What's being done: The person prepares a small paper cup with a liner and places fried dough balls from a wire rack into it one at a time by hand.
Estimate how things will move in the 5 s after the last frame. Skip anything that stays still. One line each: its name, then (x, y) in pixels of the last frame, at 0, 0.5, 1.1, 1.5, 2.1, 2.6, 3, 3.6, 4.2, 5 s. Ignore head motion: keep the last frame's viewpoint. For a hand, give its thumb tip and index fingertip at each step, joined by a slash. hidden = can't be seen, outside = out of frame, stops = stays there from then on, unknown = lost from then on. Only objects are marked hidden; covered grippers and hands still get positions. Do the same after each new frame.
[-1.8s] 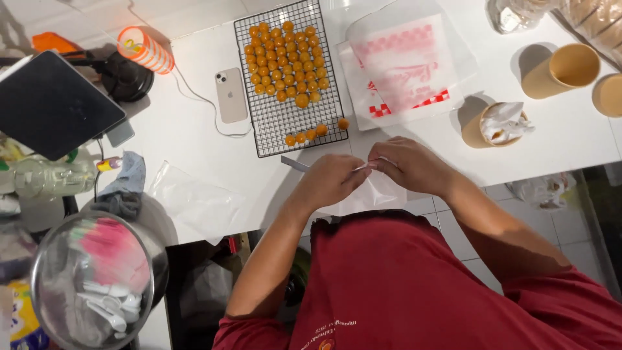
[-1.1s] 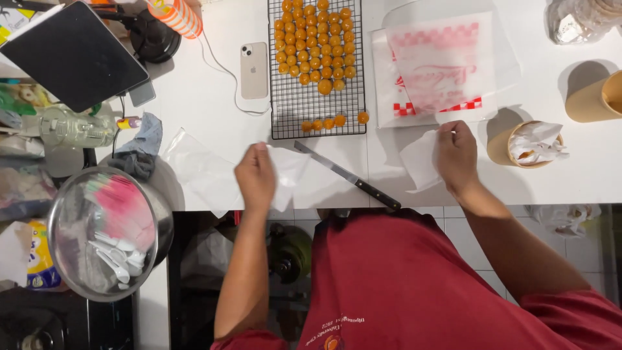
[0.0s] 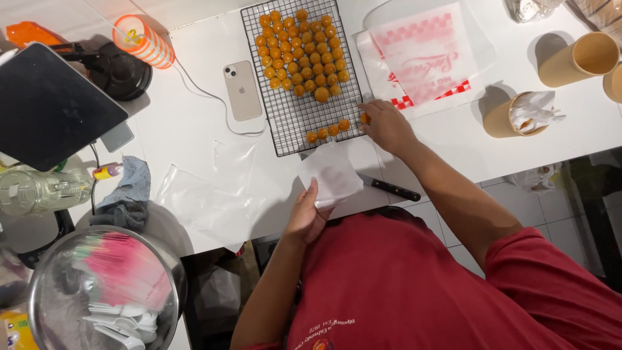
white paper liner piece: (331, 175) (325, 167) (323, 174) (325, 175) (357, 176) (376, 186) (415, 189) (595, 111) (550, 101) (551, 105)
fried dough ball: (365, 118) (339, 171) (323, 184) (328, 184) (353, 190) (375, 191) (415, 200) hidden hidden hidden
fried dough ball: (344, 124) (344, 124) (342, 126) (336, 156) (356, 177) (381, 180) hidden hidden hidden hidden
left hand: (313, 179)/(328, 176) (320, 177)/(330, 171) (294, 178)/(312, 166) (293, 177)/(315, 163) (324, 173)/(351, 167) (359, 165)/(388, 166) (394, 160)/(435, 173) (568, 131)/(562, 100) (544, 131)/(545, 116) (555, 123)/(560, 110)
right hand: (364, 127)/(361, 107) (336, 177)/(332, 160) (346, 135)/(337, 119) (337, 163)/(332, 147) (399, 140)/(361, 146) (396, 194)/(375, 169) (397, 215)/(408, 182) (604, 114)/(601, 117) (570, 100)/(570, 104) (550, 121)/(553, 108)

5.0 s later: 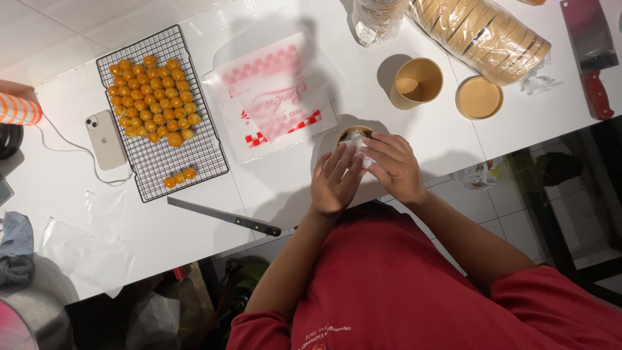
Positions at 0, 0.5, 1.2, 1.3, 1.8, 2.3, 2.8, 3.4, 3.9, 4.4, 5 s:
round kraft paper lid: (479, 97) (479, 97) (479, 97) (479, 97) (474, 93) (404, 119) (358, 146) (362, 148) (365, 146) (362, 151) (360, 150)
left hand: (364, 168)/(363, 156) (349, 154)/(354, 149) (358, 150)/(358, 146) (360, 151)/(360, 144) (361, 154)/(362, 145) (337, 155)/(339, 149) (340, 153)/(337, 152) (338, 151)/(337, 146) (345, 162)/(341, 160) (347, 160)/(342, 160) (343, 167)/(339, 167)
right hand: (364, 164)/(363, 151) (364, 148)/(356, 144) (364, 151)/(357, 141) (364, 152)/(358, 137) (451, 103)/(492, 80) (399, 141)/(427, 118) (342, 167)/(342, 125) (348, 174)/(338, 143) (342, 168)/(336, 148) (337, 164)/(334, 144) (339, 162)/(330, 146)

